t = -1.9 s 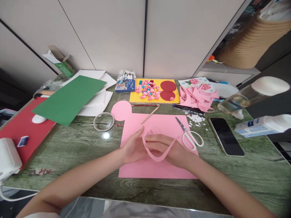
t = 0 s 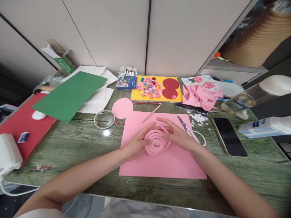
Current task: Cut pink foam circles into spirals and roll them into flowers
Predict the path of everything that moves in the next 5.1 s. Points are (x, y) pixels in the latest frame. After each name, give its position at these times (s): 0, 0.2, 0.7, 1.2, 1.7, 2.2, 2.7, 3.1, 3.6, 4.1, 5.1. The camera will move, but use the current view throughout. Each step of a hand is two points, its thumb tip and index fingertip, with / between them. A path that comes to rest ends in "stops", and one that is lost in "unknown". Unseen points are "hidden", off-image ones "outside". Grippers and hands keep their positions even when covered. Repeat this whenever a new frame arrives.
pink foam spiral: (157, 141) (157, 142) (159, 131) (160, 134) stops
white tape roll: (105, 119) (105, 119) (105, 119) (105, 119) (105, 119) (105, 119) (105, 119) (105, 119) (120, 116) (148, 128) (147, 128)
left hand: (156, 141)/(156, 123) (155, 142)/(150, 119) (150, 136)/(149, 123) (151, 131)/(157, 130) (155, 149)/(159, 137) (157, 156)/(161, 140) (150, 142)/(150, 138) (119, 123)/(122, 123) (128, 122)/(130, 122) (151, 140)/(147, 136) (153, 139)/(149, 137)
right hand: (160, 135)/(157, 119) (158, 141)/(156, 120) (177, 127)/(170, 114) (160, 161)/(151, 153) (187, 133)/(176, 130) (182, 136)/(168, 137) (176, 136)/(165, 137) (174, 136)/(165, 133) (173, 132)/(165, 127) (169, 139)/(156, 126) (167, 137)/(160, 132)

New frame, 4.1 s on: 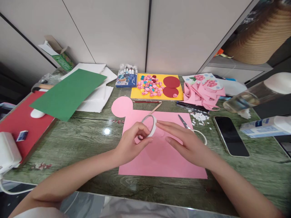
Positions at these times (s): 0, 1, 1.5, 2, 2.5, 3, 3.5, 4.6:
white tape roll: (148, 127) (147, 127) (146, 127) (146, 128) (147, 130) (115, 105) (116, 112) (116, 112)
small piece of white tape: hidden hidden hidden hidden hidden (164, 118) (157, 131) hidden
left hand: (151, 140)/(147, 135) (152, 139)/(149, 136) (151, 141)/(152, 138) (150, 144)/(154, 145) (152, 148)/(150, 153) (123, 109)/(124, 109) (156, 137)/(159, 135) (154, 145)/(159, 142)
right hand: (169, 139)/(156, 125) (167, 137)/(160, 131) (161, 138)/(160, 138) (160, 139)/(161, 141) (163, 131)/(163, 132) (172, 121)/(167, 119) (166, 139)/(159, 132) (175, 134)/(173, 130)

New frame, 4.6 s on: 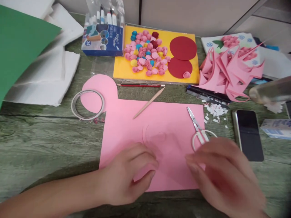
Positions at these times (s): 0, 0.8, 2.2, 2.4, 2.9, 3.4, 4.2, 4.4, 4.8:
small piece of white tape: hidden (169, 143) (162, 142) (161, 143) (162, 143) (162, 143) (163, 143) (163, 143) (161, 143)
left hand: (152, 171)/(160, 166) (144, 154)/(157, 144) (152, 164)/(158, 147) (152, 163)/(157, 147) (150, 162)/(158, 148) (150, 160)/(158, 147) stops
right hand: (189, 155)/(187, 152) (173, 139)/(171, 141) (165, 142)/(161, 140) (165, 142)/(160, 141) (164, 140)/(163, 142) (163, 139)/(164, 142) (166, 138)/(165, 142) (166, 139)/(165, 143) (163, 138)/(163, 142)

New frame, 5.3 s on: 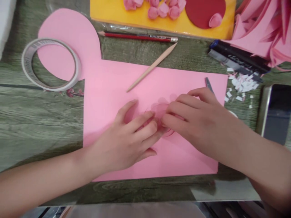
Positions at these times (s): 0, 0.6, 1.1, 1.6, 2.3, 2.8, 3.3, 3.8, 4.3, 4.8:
left hand: (154, 151)/(162, 131) (156, 152)/(164, 131) (157, 153)/(165, 130) (158, 156)/(166, 133) (156, 159)/(163, 136) (156, 156)/(164, 135) (148, 119)/(150, 104) (150, 107)/(153, 101) (147, 112)/(153, 105) (147, 112)/(157, 102)
right hand: (170, 120)/(169, 123) (190, 126)/(172, 118) (182, 125)/(167, 122) (181, 131)/(167, 123) (186, 137)/(169, 129) (183, 136)/(166, 129) (184, 142)/(169, 133) (183, 144)/(170, 134) (192, 144)/(180, 138) (208, 154)/(204, 108)

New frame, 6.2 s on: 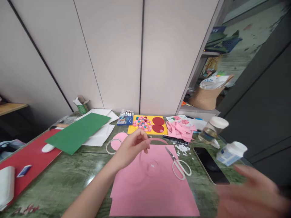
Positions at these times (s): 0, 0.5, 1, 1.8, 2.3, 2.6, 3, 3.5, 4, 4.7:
pink foam spiral: (150, 162) (148, 161) (132, 160) (150, 158) (153, 162) (151, 159) stops
small piece of white tape: (153, 166) (151, 167) (140, 163) hidden hidden (154, 162) (153, 162) (153, 166) (152, 166) (151, 164)
left hand: (151, 140)/(148, 143) (142, 126)/(139, 129) (127, 117)/(124, 120) (154, 129)/(151, 132) (162, 138)/(164, 140) (154, 132)/(157, 135) (154, 132)/(158, 136) (156, 133)/(158, 137) (158, 134)/(158, 136) (154, 132)/(156, 135)

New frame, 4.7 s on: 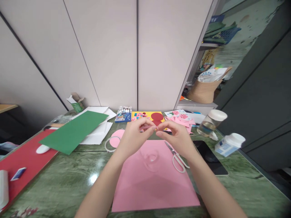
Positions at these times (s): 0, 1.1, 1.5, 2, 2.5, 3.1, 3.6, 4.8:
left hand: (153, 127)/(155, 130) (152, 125)/(154, 128) (153, 126)/(155, 129) (154, 126)/(155, 128) (154, 126)/(156, 129) (154, 126)/(156, 129) (154, 128)/(157, 131) (158, 131)/(163, 135)
right hand: (156, 132)/(157, 132) (161, 128)/(156, 126) (161, 128)/(156, 125) (161, 127)/(156, 126) (161, 127)/(157, 128) (160, 128)/(157, 130) (159, 129)/(159, 131) (160, 132)/(164, 134)

